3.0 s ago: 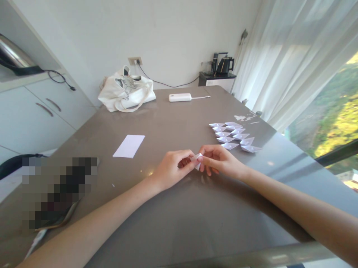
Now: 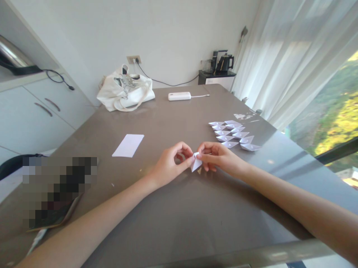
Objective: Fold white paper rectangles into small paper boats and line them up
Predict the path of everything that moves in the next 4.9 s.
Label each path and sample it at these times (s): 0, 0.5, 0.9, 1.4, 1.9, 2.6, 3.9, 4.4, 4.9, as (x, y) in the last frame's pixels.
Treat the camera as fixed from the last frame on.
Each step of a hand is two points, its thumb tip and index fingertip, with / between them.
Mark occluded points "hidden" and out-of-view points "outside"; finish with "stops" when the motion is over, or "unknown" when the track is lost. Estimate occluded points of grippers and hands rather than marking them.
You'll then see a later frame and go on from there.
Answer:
white folded paper boat: (196, 162) (198, 161) (196, 161) (195, 160) (193, 158) (195, 158) (193, 153) (195, 154) (197, 169)
left hand: (197, 159)/(193, 158) (196, 162)/(196, 164) (198, 155)/(197, 158) (197, 156)/(195, 158) (195, 154)/(194, 156) (195, 156)/(190, 151) (197, 155)/(195, 156) (194, 155)/(192, 153) (196, 173)/(197, 174)
right hand: (196, 157)/(198, 159) (194, 162)/(200, 161) (197, 158)/(198, 157) (196, 157)/(196, 156) (197, 158)/(195, 156) (196, 158)/(195, 152) (193, 160)/(197, 165) (197, 163)/(198, 165) (201, 171)/(197, 171)

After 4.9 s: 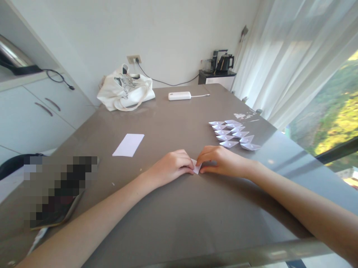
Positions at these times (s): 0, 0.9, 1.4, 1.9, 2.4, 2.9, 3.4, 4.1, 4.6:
white folded paper boat: (196, 168) (195, 165) (193, 165) (194, 165) (195, 165) (194, 166) (193, 165) (193, 155) (194, 162)
left hand: (196, 172)/(196, 174) (190, 162)/(188, 165) (188, 162)/(186, 165) (189, 162)/(182, 162) (189, 162)/(196, 158) (189, 162)/(195, 158) (188, 162)/(192, 156) (194, 158)/(192, 155) (192, 166)/(191, 166)
right hand: (201, 171)/(197, 171) (198, 160)/(200, 164) (197, 159)/(202, 162) (198, 159)/(203, 157) (199, 158)/(203, 158) (199, 162)/(203, 159) (201, 163)/(200, 159) (193, 158)/(194, 158) (200, 164)/(199, 167)

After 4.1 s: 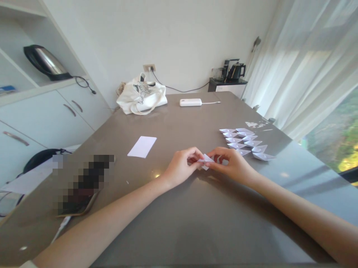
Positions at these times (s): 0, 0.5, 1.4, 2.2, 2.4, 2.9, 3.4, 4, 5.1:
left hand: (207, 163)/(204, 160) (203, 171)/(202, 172) (203, 166)/(200, 170) (202, 166)/(197, 168) (202, 167)/(200, 164) (198, 172)/(207, 172) (202, 173)/(207, 171) (192, 169)/(203, 174) (208, 165)/(209, 161)
right hand: (206, 163)/(206, 163) (212, 170)/(210, 173) (209, 167)/(209, 168) (210, 167)/(211, 167) (210, 167)/(209, 164) (208, 167)/(214, 163) (210, 168)/(213, 165) (214, 171)/(214, 166) (209, 168)/(207, 162)

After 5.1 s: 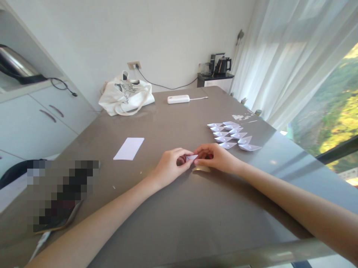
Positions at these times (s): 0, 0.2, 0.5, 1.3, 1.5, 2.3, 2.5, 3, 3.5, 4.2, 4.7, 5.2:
white folded paper boat: (191, 159) (192, 159) (192, 158) (196, 161) (192, 156) (191, 161) (192, 158) (192, 156) (192, 154) (192, 161) (191, 152) (190, 146)
left hand: (194, 161)/(196, 157) (194, 159)/(194, 154) (193, 158)/(193, 154) (199, 164)/(199, 158) (195, 159)/(194, 157) (192, 155)/(193, 159) (191, 155)/(193, 158) (194, 155)/(194, 157) (193, 155)/(191, 159) (193, 158)/(193, 160) (186, 148)/(185, 150) (182, 144)/(179, 146)
right hand: (195, 164)/(193, 158) (193, 161)/(192, 157) (193, 157)/(191, 155) (192, 163)/(195, 157) (193, 160)/(194, 156) (192, 159)/(193, 159) (190, 164)/(193, 167) (190, 162)/(195, 168) (191, 158)/(197, 166) (194, 157)/(193, 159) (199, 148)/(199, 149) (203, 144)/(203, 145)

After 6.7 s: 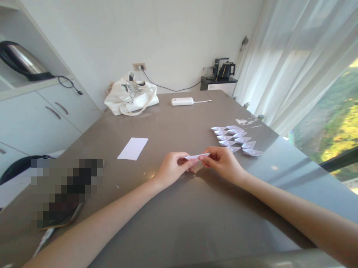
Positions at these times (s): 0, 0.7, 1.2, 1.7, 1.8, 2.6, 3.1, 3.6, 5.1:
white folded paper boat: (196, 157) (194, 159) (196, 159) (196, 161) (196, 162) (198, 162) (199, 159) (199, 158) (198, 165)
left hand: (198, 160)/(196, 164) (197, 161)/(196, 163) (198, 159)/(200, 159) (199, 161)/(197, 160) (199, 160)/(197, 160) (195, 157)/(195, 156) (197, 158)/(197, 153) (196, 159)/(197, 151) (199, 166)/(200, 159)
right hand: (199, 158)/(200, 162) (198, 161)/(199, 166) (200, 156)/(198, 155) (199, 158)/(196, 155) (199, 158)/(196, 154) (200, 161)/(193, 159) (200, 162)/(195, 157) (200, 160)/(196, 158) (200, 166)/(197, 166)

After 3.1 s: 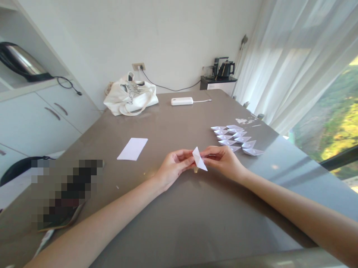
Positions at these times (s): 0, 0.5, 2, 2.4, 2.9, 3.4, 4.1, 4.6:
white folded paper boat: (199, 159) (199, 158) (198, 165) (197, 166) (198, 172) (198, 170) (200, 166) (196, 168)
left hand: (197, 158)/(197, 153) (196, 159)/(197, 151) (199, 166)/(200, 159) (201, 168)/(197, 164) (202, 173)/(196, 170) (201, 170)/(194, 168) (198, 158)/(201, 163) (200, 160)/(198, 165)
right hand: (200, 162)/(195, 157) (200, 160)/(196, 158) (200, 166)/(197, 167) (203, 160)/(198, 158) (200, 171)/(196, 164) (199, 170)/(197, 171) (202, 157)/(203, 161) (204, 159)/(205, 163)

